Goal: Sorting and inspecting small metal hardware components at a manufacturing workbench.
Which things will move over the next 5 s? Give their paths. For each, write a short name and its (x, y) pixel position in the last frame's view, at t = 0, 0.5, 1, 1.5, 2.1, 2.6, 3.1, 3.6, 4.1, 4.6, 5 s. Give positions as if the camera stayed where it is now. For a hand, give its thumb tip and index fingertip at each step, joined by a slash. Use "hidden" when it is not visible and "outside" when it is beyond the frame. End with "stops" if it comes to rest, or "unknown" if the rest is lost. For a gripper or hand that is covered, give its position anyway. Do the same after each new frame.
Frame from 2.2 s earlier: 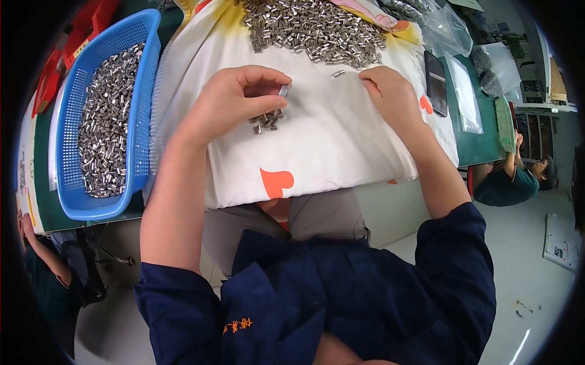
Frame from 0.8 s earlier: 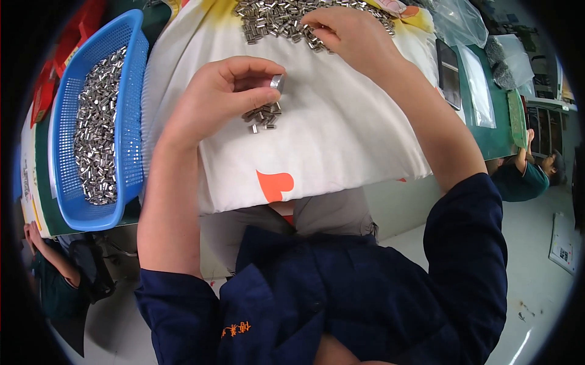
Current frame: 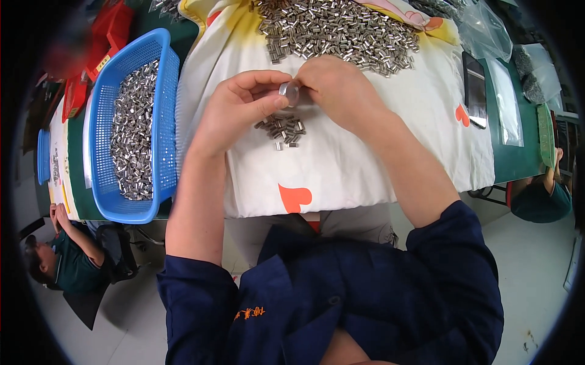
round metal ring gauge: (289, 93) (284, 80) (288, 81) (289, 83) (302, 94) (293, 80) (291, 79) (305, 97) (301, 90) (291, 77) (290, 78)
small metal cylinder: hidden (301, 72) (295, 81) (294, 84) hidden hidden hidden hidden hidden hidden hidden
small metal cylinder: hidden hidden hidden hidden (321, 56) (300, 74) (295, 81) hidden hidden hidden hidden
small metal cylinder: hidden hidden hidden hidden hidden hidden hidden hidden (313, 60) (309, 87) (297, 78)
left hand: (282, 100)/(288, 78) (277, 86)/(281, 64) (282, 88)/(286, 67) (286, 90)/(289, 70) (297, 103)/(302, 84) (287, 89)/(288, 66) (289, 89)/(290, 71) (300, 109)/(304, 89) (298, 100)/(302, 82) (286, 85)/(288, 65) (286, 84)/(288, 64)
right hand: (309, 88)/(300, 82) (309, 74)/(301, 65) (301, 83)/(301, 76) (303, 85)/(302, 83) (332, 55)/(329, 50) (313, 74)/(310, 72) (306, 83)/(305, 78) (316, 61)/(315, 55) (320, 61)/(320, 57) (318, 87)/(318, 85) (309, 81)/(307, 75)

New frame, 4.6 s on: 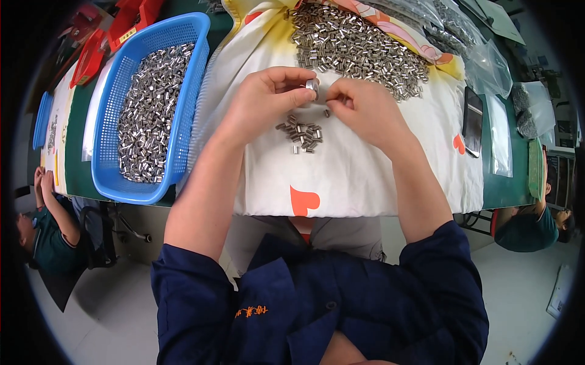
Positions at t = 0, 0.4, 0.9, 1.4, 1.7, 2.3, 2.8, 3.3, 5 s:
small metal cylinder: (326, 100) (319, 90) (319, 94) hidden hidden hidden hidden hidden hidden
small metal cylinder: hidden hidden hidden hidden (334, 83) (319, 92) hidden hidden hidden
small metal cylinder: hidden hidden hidden hidden hidden hidden (336, 72) (341, 86) hidden
left hand: (307, 95)/(311, 77) (309, 94)/(312, 75) (309, 97)/(311, 81) (313, 107)/(318, 90) (310, 97)/(314, 80) (310, 98)/(312, 82) (316, 107)/(321, 93) (312, 101)/(316, 83) (303, 88)/(308, 73)
right hand: (335, 102)/(335, 100) (331, 94)/(328, 89) (325, 99)/(327, 93) (347, 76)/(343, 71) (341, 86)/(339, 82) (326, 97)/(325, 90) (343, 74)/(341, 68) (346, 87)/(345, 84) (357, 88)/(355, 86)

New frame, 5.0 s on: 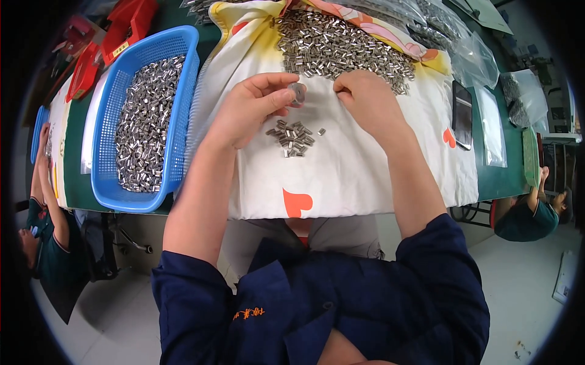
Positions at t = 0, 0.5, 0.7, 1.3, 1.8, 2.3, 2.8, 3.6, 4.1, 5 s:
round metal ring gauge: (296, 94) (300, 98) (302, 100) (307, 110) (301, 95) (300, 96) (302, 101) (305, 106) (304, 103) (299, 95)
small metal cylinder: hidden hidden hidden hidden (315, 90) (304, 99) hidden hidden hidden hidden
small metal cylinder: hidden hidden hidden hidden hidden hidden hidden hidden (341, 90) (304, 98)
left hand: (290, 93)/(295, 79) (295, 103)/(300, 83) (299, 108)/(303, 88) (302, 120)/(308, 101) (298, 105)/(302, 87) (299, 105)/(302, 87) (300, 109)/(303, 91) (302, 114)/(308, 99) (302, 110)/(306, 95) (298, 103)/(301, 86)
right hand: (344, 90)/(342, 89) (326, 98)/(321, 94) (317, 104)/(313, 97) (328, 92)/(330, 89) (323, 95)/(325, 91) (314, 104)/(315, 100) (329, 111)/(325, 107) (343, 90)/(339, 86) (348, 92)/(346, 88) (313, 101)/(312, 96)

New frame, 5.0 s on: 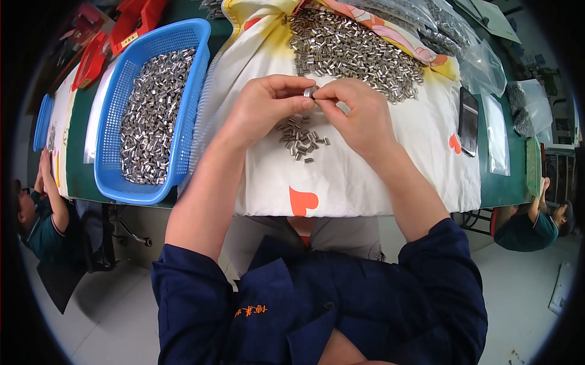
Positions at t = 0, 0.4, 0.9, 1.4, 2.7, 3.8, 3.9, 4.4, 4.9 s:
round metal ring gauge: (310, 94) (315, 106) (313, 98) (310, 95) (314, 98) (317, 105) stops
small metal cylinder: hidden hidden (332, 84) (314, 97) hidden hidden hidden hidden hidden
left hand: (309, 101)/(312, 85) (311, 111)/(316, 95) (310, 106)/(314, 90) (310, 103)/(312, 87) (310, 106)/(313, 88) (313, 116)/(319, 99) (313, 114)/(318, 98) stops
right hand: (324, 100)/(323, 95) (350, 83)/(346, 77) (341, 89)/(336, 85) (323, 102)/(324, 97) (339, 95)/(335, 91) (353, 80)/(354, 79) (349, 83)/(351, 82) (328, 106)/(330, 102) (333, 101)/(330, 91)

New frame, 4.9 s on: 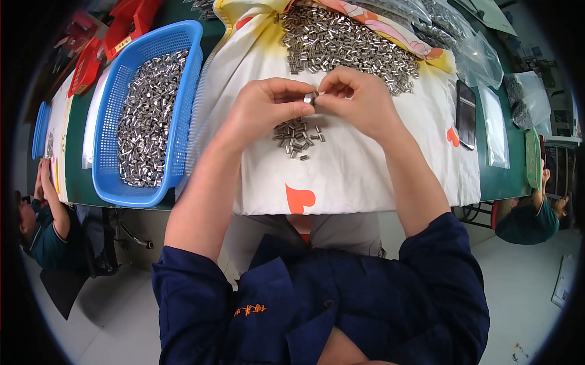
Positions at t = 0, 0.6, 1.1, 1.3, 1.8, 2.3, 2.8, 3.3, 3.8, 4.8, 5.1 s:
round metal ring gauge: (310, 99) (311, 99) (306, 90) (305, 93) (310, 108) (302, 95) (301, 91) (307, 95) stops
small metal cylinder: hidden hidden hidden hidden hidden (348, 85) (309, 88) (313, 95) (314, 95) hidden hidden
left hand: (308, 107)/(311, 91) (310, 108)/(314, 92) (305, 97)/(306, 81) (305, 101)/(306, 84) (307, 115)/(311, 99) (299, 102)/(304, 83) (298, 99)/(301, 78) (304, 104)/(306, 84) (306, 105)/(309, 89) (304, 100)/(305, 81) (305, 102)/(307, 83)
right hand: (328, 97)/(325, 87) (336, 79)/(334, 77) (320, 96)/(319, 92) (321, 98)/(321, 92) (369, 87)/(367, 83) (357, 92)/(351, 85) (319, 93)/(314, 86) (320, 101)/(314, 82) (319, 101)/(319, 85) (326, 95)/(324, 91) (321, 100)/(319, 93)

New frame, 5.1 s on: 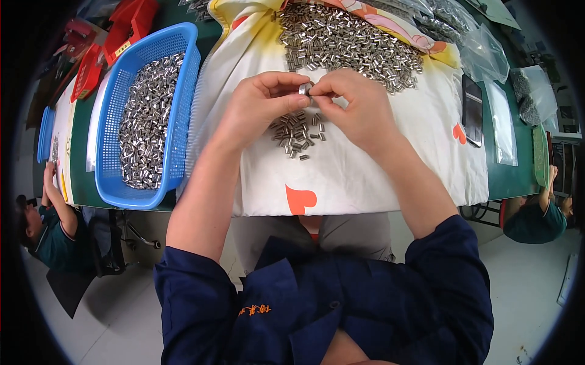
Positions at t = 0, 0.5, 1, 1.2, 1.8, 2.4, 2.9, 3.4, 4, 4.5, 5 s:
round metal ring gauge: (305, 90) (307, 98) (307, 95) (308, 96) (310, 99) (312, 101) (309, 96) (308, 94) (308, 94) (307, 99) (321, 116)
small metal cylinder: hidden hidden (339, 85) (314, 96) (313, 99) hidden hidden hidden hidden hidden hidden
right hand: (319, 98)/(316, 91) (345, 87)/(344, 81) (348, 87)/(345, 82) (326, 100)/(320, 92) (321, 103)/(321, 95) (351, 84)/(350, 83) (348, 91)/(348, 87) (323, 100)/(324, 95) (323, 103)/(326, 99) (321, 100)/(322, 91) (351, 76)/(349, 71)

